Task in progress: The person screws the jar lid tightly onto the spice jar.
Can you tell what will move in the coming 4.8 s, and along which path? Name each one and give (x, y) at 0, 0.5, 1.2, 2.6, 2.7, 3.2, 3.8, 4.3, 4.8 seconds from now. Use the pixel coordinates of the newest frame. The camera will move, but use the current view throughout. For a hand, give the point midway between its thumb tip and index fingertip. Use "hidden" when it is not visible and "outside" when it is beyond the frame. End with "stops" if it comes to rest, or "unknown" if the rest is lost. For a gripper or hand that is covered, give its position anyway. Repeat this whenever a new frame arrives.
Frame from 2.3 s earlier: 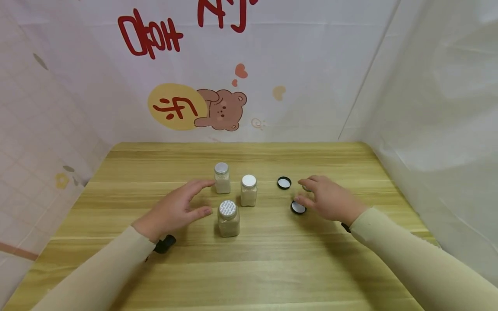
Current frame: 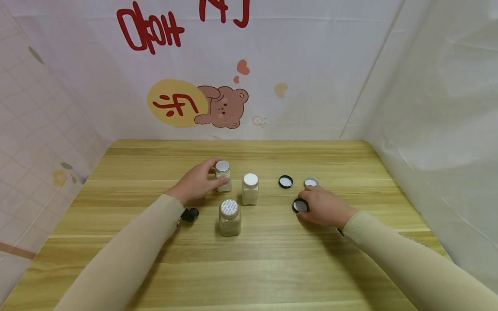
black jar lid: (300, 206) (294, 193) (278, 170) (242, 158) (242, 158) (239, 159) stops
right hand: (301, 210) (296, 196) (280, 176) (242, 162) (242, 162) (241, 164) (239, 163) stops

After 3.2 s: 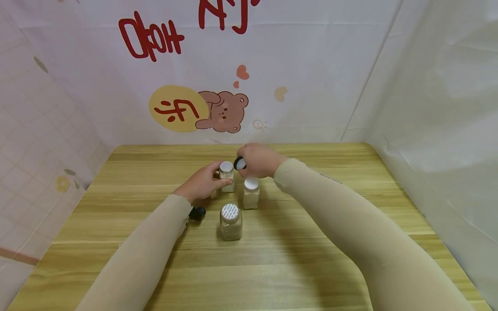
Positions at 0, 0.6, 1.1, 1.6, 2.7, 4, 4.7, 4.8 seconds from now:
black jar lid: (240, 163) (239, 163) (237, 162) (236, 163) (229, 164) stops
right hand: (242, 168) (239, 167) (237, 166) (237, 167) (229, 170) stops

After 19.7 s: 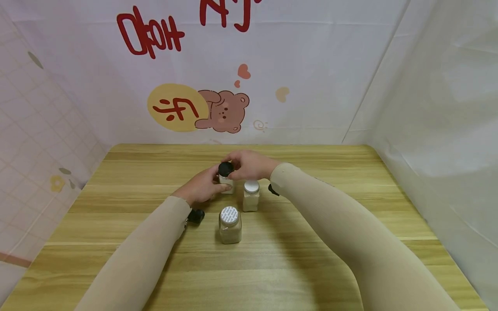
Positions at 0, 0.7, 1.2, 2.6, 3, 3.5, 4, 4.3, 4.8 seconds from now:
left hand: (231, 180) (231, 181) (231, 180) (232, 179) (232, 178) (231, 180) (230, 183) (221, 177) (210, 160)
right hand: (225, 170) (225, 172) (224, 172) (224, 172) (224, 163) (252, 153) (273, 161) (279, 164) (284, 175)

